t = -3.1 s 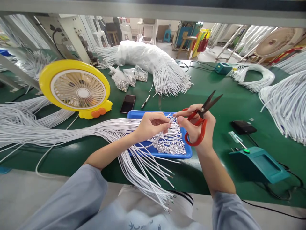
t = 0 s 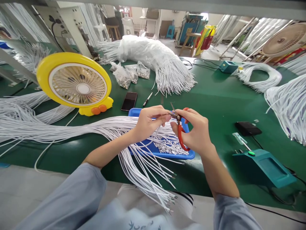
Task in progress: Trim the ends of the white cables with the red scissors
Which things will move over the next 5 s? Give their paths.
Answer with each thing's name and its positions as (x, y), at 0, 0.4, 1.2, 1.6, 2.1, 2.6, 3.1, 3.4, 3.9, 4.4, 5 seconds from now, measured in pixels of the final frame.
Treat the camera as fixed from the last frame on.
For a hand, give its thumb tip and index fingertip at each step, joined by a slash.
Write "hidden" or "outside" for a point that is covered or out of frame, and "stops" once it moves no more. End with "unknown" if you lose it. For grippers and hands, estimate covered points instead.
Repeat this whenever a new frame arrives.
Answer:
red-handled scissors: (180, 123) (179, 124) (200, 119) (199, 121) (196, 121) (196, 119) (198, 119) (200, 117) (193, 120) (188, 117) (199, 118)
white cable: (168, 114) (168, 117) (174, 126) (175, 123) (175, 123) (174, 122) (174, 126) (172, 122) (173, 121) (171, 123) (174, 125)
left hand: (173, 116)/(175, 119) (173, 118)/(177, 121) (180, 128)/(178, 131) (182, 129)/(177, 127) (182, 130)/(177, 127) (182, 128)/(177, 126) (180, 126)/(176, 130) (180, 126)/(172, 124) (182, 125)/(173, 123) (178, 124)/(172, 126) (182, 128)/(175, 130)
right hand: (172, 124)/(171, 114) (172, 126)/(168, 115) (180, 119)/(186, 111) (178, 124)/(184, 113) (175, 122)/(182, 112) (176, 121)/(184, 111) (177, 120)/(185, 111) (181, 116)/(186, 111) (174, 122)/(181, 111) (172, 124)/(178, 112) (176, 125)/(186, 113)

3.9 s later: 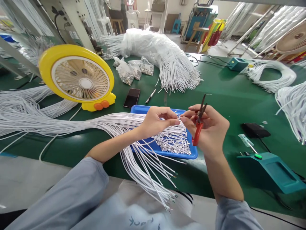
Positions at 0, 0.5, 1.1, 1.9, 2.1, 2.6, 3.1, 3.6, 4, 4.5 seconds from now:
red-handled scissors: (200, 119) (194, 116) (207, 117) (191, 119) (189, 117) (193, 116) (193, 117) (189, 116) (189, 116) (213, 102)
white cable: (178, 119) (175, 121) (179, 124) (178, 131) (183, 148) (181, 162) hidden hidden hidden hidden
white cable: hidden hidden hidden hidden hidden hidden hidden (165, 134) (166, 134) (181, 133)
left hand: (187, 124)/(177, 121) (184, 122)/(177, 125) (189, 128)/(180, 129) (179, 134)/(186, 132) (186, 149)/(188, 150) (180, 163)/(175, 164) (160, 135)/(159, 137) (159, 135)/(159, 137) (161, 137)/(159, 137) (186, 134)/(182, 138)
right hand: (179, 120)/(188, 109) (177, 123)/(183, 110) (182, 124)/(193, 111) (190, 120)/(184, 118) (190, 120)/(184, 118) (193, 118)/(187, 115) (194, 119)/(185, 115) (191, 119)/(183, 115) (190, 119)/(183, 115) (200, 103)/(201, 99)

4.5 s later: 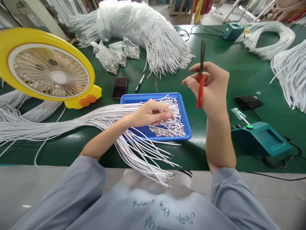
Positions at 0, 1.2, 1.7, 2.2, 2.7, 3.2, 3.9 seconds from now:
red-handled scissors: (201, 77) (180, 92) (186, 86) (179, 90) (168, 98) stops
white cable: (169, 116) (161, 95) (158, 93) (158, 94) (154, 90) stops
left hand: (174, 116)/(172, 121) (163, 96)/(164, 99) (163, 91)/(163, 97) (163, 90)/(163, 98) (159, 88)/(160, 93) (159, 90)/(162, 95) (159, 91)/(162, 95)
right hand: (186, 80)/(187, 75) (167, 96)/(169, 87) (169, 89)/(174, 81) (164, 92)/(169, 82) (160, 102)/(159, 90) (159, 103)/(158, 93) (160, 103)/(157, 93)

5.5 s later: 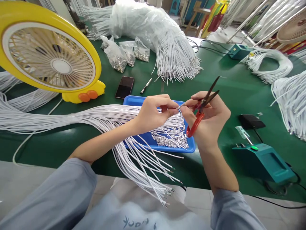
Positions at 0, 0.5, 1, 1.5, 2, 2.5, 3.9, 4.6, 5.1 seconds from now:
red-handled scissors: (200, 109) (213, 104) (203, 103) (211, 102) (195, 118) (199, 117) (244, 107) (238, 109) (230, 119)
white cable: (177, 108) (178, 105) (177, 107) (178, 104) (186, 145) hidden hidden hidden hidden
left hand: (180, 110)/(178, 112) (179, 107)/(179, 109) (176, 106)/(179, 112) (178, 108)/(176, 111) (189, 149)/(180, 144) (169, 142)/(164, 140) (189, 125)/(185, 131) (189, 127)/(184, 124) (183, 123)/(189, 123)
right hand: (181, 106)/(190, 98) (189, 103)/(198, 94) (179, 105)/(190, 95) (186, 104)/(196, 93) (190, 116)/(192, 111) (196, 114)/(197, 111) (218, 97)/(235, 88) (204, 107)/(220, 96) unknown

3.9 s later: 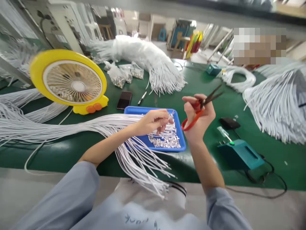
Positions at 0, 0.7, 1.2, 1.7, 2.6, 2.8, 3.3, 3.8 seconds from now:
red-handled scissors: (201, 107) (196, 108) (196, 115) (195, 121) (187, 112) (186, 114) (187, 114) (180, 116)
white cable: (167, 119) (167, 117) (166, 118) (166, 117) (168, 116) (168, 117) (167, 114) (161, 111)
left hand: (172, 120)/(171, 126) (171, 120)/(170, 120) (168, 119)/(172, 119) (168, 116)/(171, 117) (174, 119)/(169, 124) (175, 122)/(170, 120) (171, 115)/(170, 117) (165, 108)/(166, 114)
right hand: (187, 102)/(194, 97) (179, 109)/(186, 101) unknown

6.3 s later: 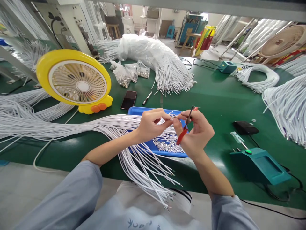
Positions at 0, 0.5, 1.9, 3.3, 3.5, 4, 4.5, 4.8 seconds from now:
red-handled scissors: (187, 123) (193, 113) (202, 139) (255, 109) (253, 109) (255, 111) (213, 118) (206, 123)
white cable: (172, 119) (170, 116) (178, 136) hidden hidden hidden hidden hidden
white cable: hidden hidden hidden hidden (167, 132) (172, 139) (174, 125) (176, 122)
left hand: (175, 120)/(172, 122) (174, 115)/(171, 122) (178, 138)/(177, 136) (161, 133)/(159, 137) (164, 136)/(162, 138) (172, 141)/(172, 144) (178, 126)/(176, 129) (180, 123)/(178, 129)
right hand: (174, 120)/(179, 115) (176, 113)/(182, 106) (193, 132)/(197, 129) (230, 105)/(237, 101) (229, 104)/(234, 100) (231, 106)/(238, 100) (190, 116)/(197, 110) (184, 121)/(191, 114)

